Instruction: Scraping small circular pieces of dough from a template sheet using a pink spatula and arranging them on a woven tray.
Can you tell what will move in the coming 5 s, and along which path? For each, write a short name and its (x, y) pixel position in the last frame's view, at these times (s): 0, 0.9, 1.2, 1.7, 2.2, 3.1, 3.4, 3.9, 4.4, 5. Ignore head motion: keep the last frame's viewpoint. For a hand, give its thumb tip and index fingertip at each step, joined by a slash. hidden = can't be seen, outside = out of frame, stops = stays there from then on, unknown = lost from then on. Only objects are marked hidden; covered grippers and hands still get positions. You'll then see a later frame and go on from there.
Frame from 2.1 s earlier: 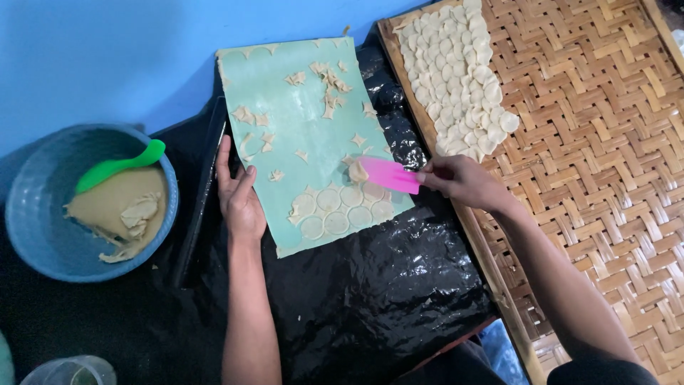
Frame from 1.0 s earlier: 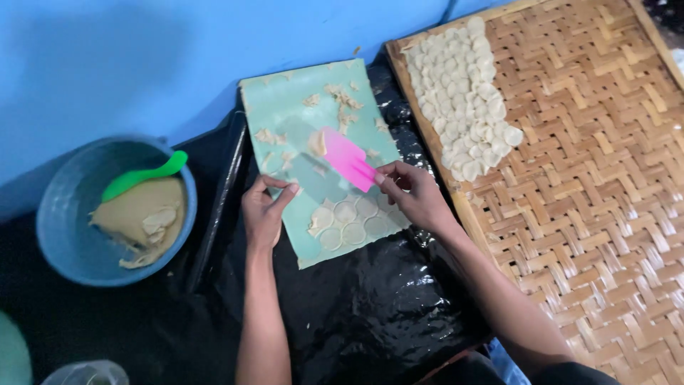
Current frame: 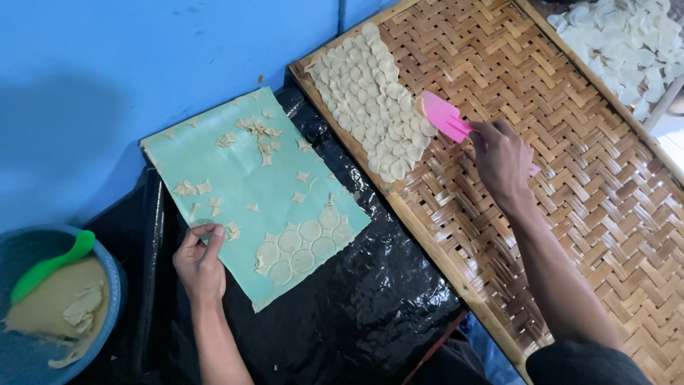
pink spatula: (448, 120) (364, 199) (356, 208) (356, 205) (353, 208) (337, 188) (361, 209) (364, 218) stops
mint green template sheet: (255, 195) (255, 195) (250, 191) (247, 191) (246, 192) (247, 192) (245, 192) stops
left hand: (220, 230)/(217, 226) (199, 238)/(164, 210) (198, 236)/(180, 208) stops
right hand: (472, 134)/(471, 127) (401, 216)/(393, 198) (392, 219)/(382, 204) (393, 216)/(381, 196) (393, 217)/(377, 202) (373, 201)/(361, 182) (391, 213)/(388, 201) (386, 217)/(392, 210) (387, 217)/(393, 211) (385, 214)/(390, 206)

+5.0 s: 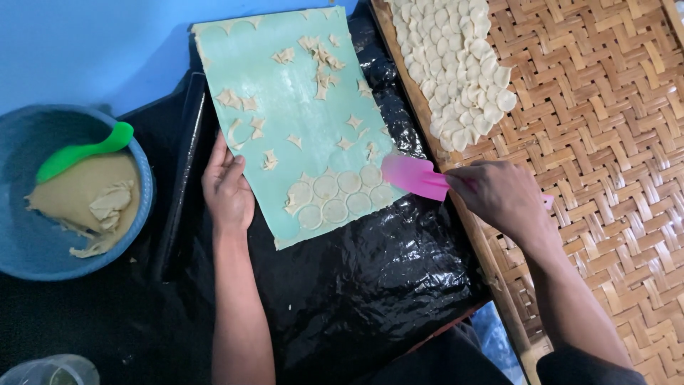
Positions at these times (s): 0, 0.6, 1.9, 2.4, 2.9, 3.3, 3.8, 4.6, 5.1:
pink spatula: (418, 180) (400, 180) (362, 139) (504, 84) (515, 64) (529, 63) (542, 57) (416, 170) (412, 184)
mint green template sheet: (296, 125) (316, 133) (316, 133) (316, 133) (316, 133) (316, 133) (316, 133) (301, 121) (290, 118)
round dough piece: (371, 175) (362, 169) (326, 113) (483, 53) (494, 36) (502, 40) (490, 36) stops
small dough scrap: hidden (354, 171) (285, 158) (300, 160) (273, 158) stops
left hand: (243, 158)/(229, 123) (247, 156)/(218, 119) (284, 166)/(277, 163) (280, 163)/(278, 160) (276, 159)/(277, 158) (270, 158)/(275, 157) (270, 159)/(241, 127) (245, 152)/(248, 128) (231, 152)/(235, 127)
right hand: (446, 183)/(450, 176) (435, 185)/(429, 178) (392, 159)/(382, 155) (531, 109)/(528, 102) (541, 86)/(538, 81) (551, 80)/(550, 70) (570, 92)/(555, 63) (456, 195)/(449, 171) (454, 201)/(442, 181)

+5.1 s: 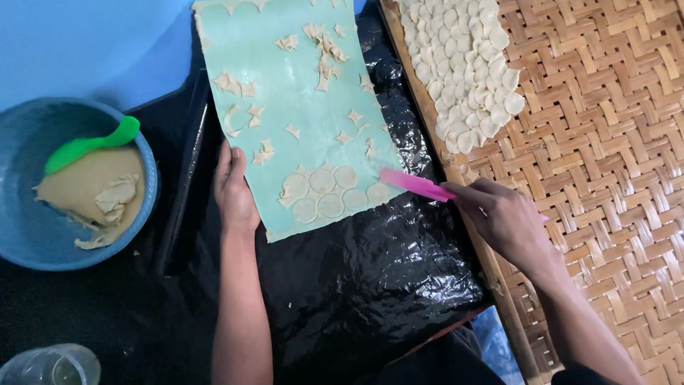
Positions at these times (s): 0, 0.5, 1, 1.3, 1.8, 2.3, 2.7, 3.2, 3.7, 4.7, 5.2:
pink spatula: (417, 186) (406, 159) (420, 160) (427, 188) (416, 199) (418, 197) (505, 124) (532, 75) (549, 69) (382, 184) (393, 170)
round dough piece: (377, 194) (377, 194) (377, 194) (377, 194) (377, 194) (377, 191) (477, 93) (508, 46) (507, 55) stops
round dough piece: (345, 176) (345, 176) (345, 176) (345, 176) (345, 176) (345, 176) (345, 176) (345, 176) (345, 176) (345, 176) (357, 153)
right hand: (459, 205)/(447, 184) (442, 182)/(436, 159) (454, 181)/(450, 159) (462, 199)/(464, 185) (450, 207)/(445, 196) (453, 210)/(443, 204) (524, 156)/(517, 149) (548, 101)/(545, 97) (566, 97)/(566, 82) (411, 193)/(413, 183) (422, 191)/(412, 186)

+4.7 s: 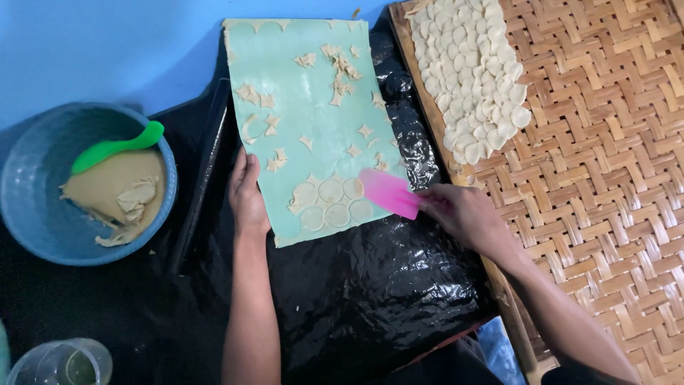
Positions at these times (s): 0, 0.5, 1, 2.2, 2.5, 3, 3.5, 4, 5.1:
pink spatula: (392, 195) (403, 180) (557, 124) (557, 93) (553, 92) (562, 95) (557, 94) (566, 95) (395, 218)
round dough piece: (354, 188) (368, 163) (540, 92) (531, 67) (528, 65) (532, 71) (527, 71) stops
right hand: (422, 204)/(423, 194) (432, 202)/(422, 197) (567, 156)/(574, 150) (575, 125)/(578, 111) (576, 125)/(576, 112) (585, 126)/(580, 103) (584, 126)/(581, 108) (594, 127)/(582, 103) (425, 229)/(421, 216)

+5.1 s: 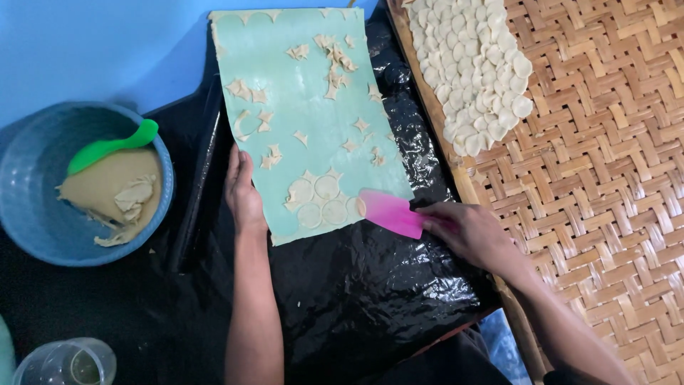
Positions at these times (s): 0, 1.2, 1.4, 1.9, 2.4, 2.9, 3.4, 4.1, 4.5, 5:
pink spatula: (394, 215) (552, 115) (561, 113) (577, 100) (377, 186) (364, 180) (386, 153) (368, 180) (353, 191) (352, 191)
round dough piece: (357, 207) (529, 89) (533, 88) (521, 88) (521, 88) hidden hidden hidden hidden hidden
right hand: (425, 226)/(421, 213) (574, 138)/(577, 130) (578, 134)/(585, 123) (591, 134)/(601, 121) (413, 204)/(409, 189) (399, 200)/(393, 183) (418, 178)/(416, 164) (404, 194)/(402, 182) (391, 205)/(383, 185) (395, 205)/(378, 183)

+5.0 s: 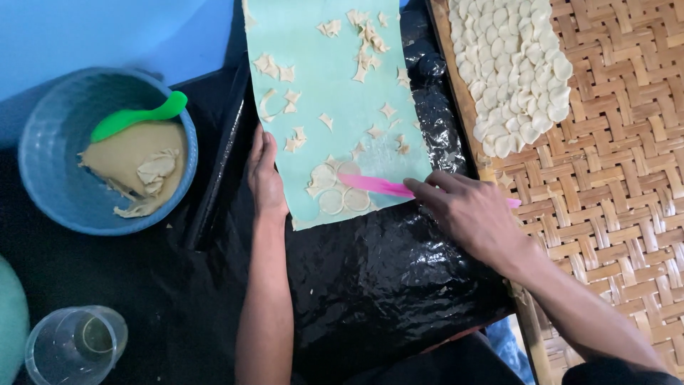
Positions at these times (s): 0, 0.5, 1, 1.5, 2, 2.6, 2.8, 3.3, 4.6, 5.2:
pink spatula: (379, 186) (395, 185) (400, 175) (390, 177) (390, 177) (426, 148) (519, 83) outside (503, 90) (410, 171)
mint green template sheet: (336, 102) (338, 100) (338, 101) (336, 102) (337, 103) (342, 108) (339, 109) (347, 115) (367, 94) (376, 94)
round dough piece: (348, 173) (348, 173) (348, 173) (348, 173) (349, 175) (396, 128) (498, 47) outside outside hidden
left hand: (267, 133)/(271, 111) (269, 134)/(272, 112) (270, 134)/(275, 111) (269, 133)/(275, 110) (270, 133)/(278, 110) (273, 133)/(281, 110) (275, 129)/(282, 106) (281, 120)/(287, 102) (295, 105)/(308, 95) (299, 111)/(310, 112)
right hand: (423, 204)/(408, 180) (455, 190)/(422, 172) (434, 182)/(434, 171) (419, 181)/(423, 172) (418, 185)/(421, 174) (460, 168)/(452, 169) (541, 118)/(535, 110) (594, 14)/(600, 5) (524, 137)/(525, 119) (447, 196)/(443, 179)

